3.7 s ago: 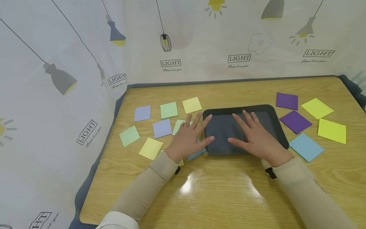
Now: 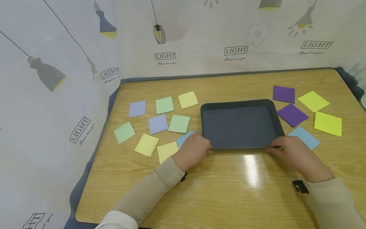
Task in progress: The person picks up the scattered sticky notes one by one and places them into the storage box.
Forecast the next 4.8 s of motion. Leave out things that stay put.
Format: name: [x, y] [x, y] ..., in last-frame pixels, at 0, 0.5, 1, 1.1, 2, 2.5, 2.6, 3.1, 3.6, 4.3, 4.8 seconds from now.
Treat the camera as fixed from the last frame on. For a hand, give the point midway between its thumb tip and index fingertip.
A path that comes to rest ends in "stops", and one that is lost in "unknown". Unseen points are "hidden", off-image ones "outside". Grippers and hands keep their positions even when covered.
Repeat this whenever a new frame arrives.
left hand: [211, 151] [212, 149] [210, 149] [208, 149] stops
right hand: [263, 149] [264, 147] [262, 147] [260, 147] [257, 142] [263, 133] [265, 130] [275, 120] [279, 115] [286, 112] [288, 112]

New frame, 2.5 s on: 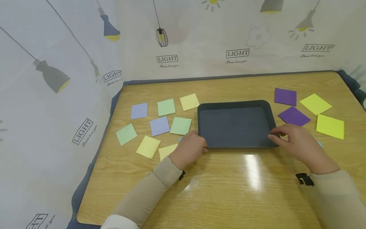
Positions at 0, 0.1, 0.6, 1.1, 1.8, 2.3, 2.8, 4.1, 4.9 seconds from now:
right hand: [265, 135] [267, 133] [276, 122] [280, 117] [288, 114] [290, 114] [292, 115] [292, 117] [297, 115]

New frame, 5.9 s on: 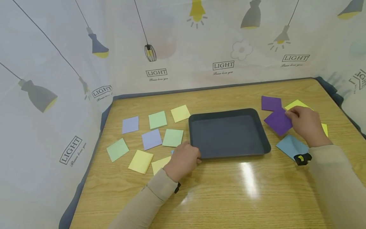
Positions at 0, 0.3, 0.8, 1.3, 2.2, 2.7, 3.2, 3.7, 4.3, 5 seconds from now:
dark purple sticky note pad: [280, 122] [276, 119] [266, 120] [255, 128] [249, 140] [249, 143] [249, 143] stops
right hand: [282, 112] [280, 109] [267, 111] [254, 119] [244, 131] [243, 133] [242, 135] [242, 136] [242, 136] [244, 125]

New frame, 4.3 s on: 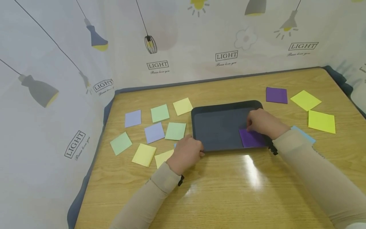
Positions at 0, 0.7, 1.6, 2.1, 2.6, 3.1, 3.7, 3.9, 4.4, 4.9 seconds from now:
right hand: [245, 130] [247, 118] [258, 108] [262, 105] [267, 101] [271, 97] stops

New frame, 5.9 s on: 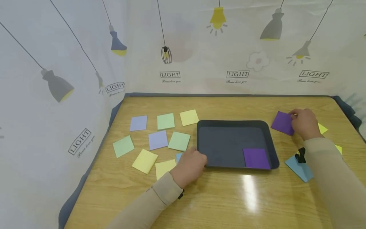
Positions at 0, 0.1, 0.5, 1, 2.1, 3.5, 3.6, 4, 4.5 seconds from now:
dark purple sticky note pad: [284, 123] [284, 124] [284, 124] [285, 123] [277, 120] [260, 145] [259, 146] [258, 151] [258, 156]
right hand: [287, 115] [287, 115] [288, 116] [288, 114] [280, 110] [257, 133] [256, 134] [255, 138] [255, 144]

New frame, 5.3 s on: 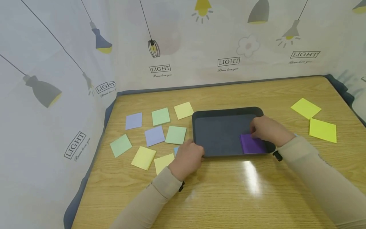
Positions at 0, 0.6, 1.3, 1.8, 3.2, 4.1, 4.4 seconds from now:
right hand: [248, 135] [249, 134] [249, 131] [256, 129] [290, 128] [313, 125] [316, 126]

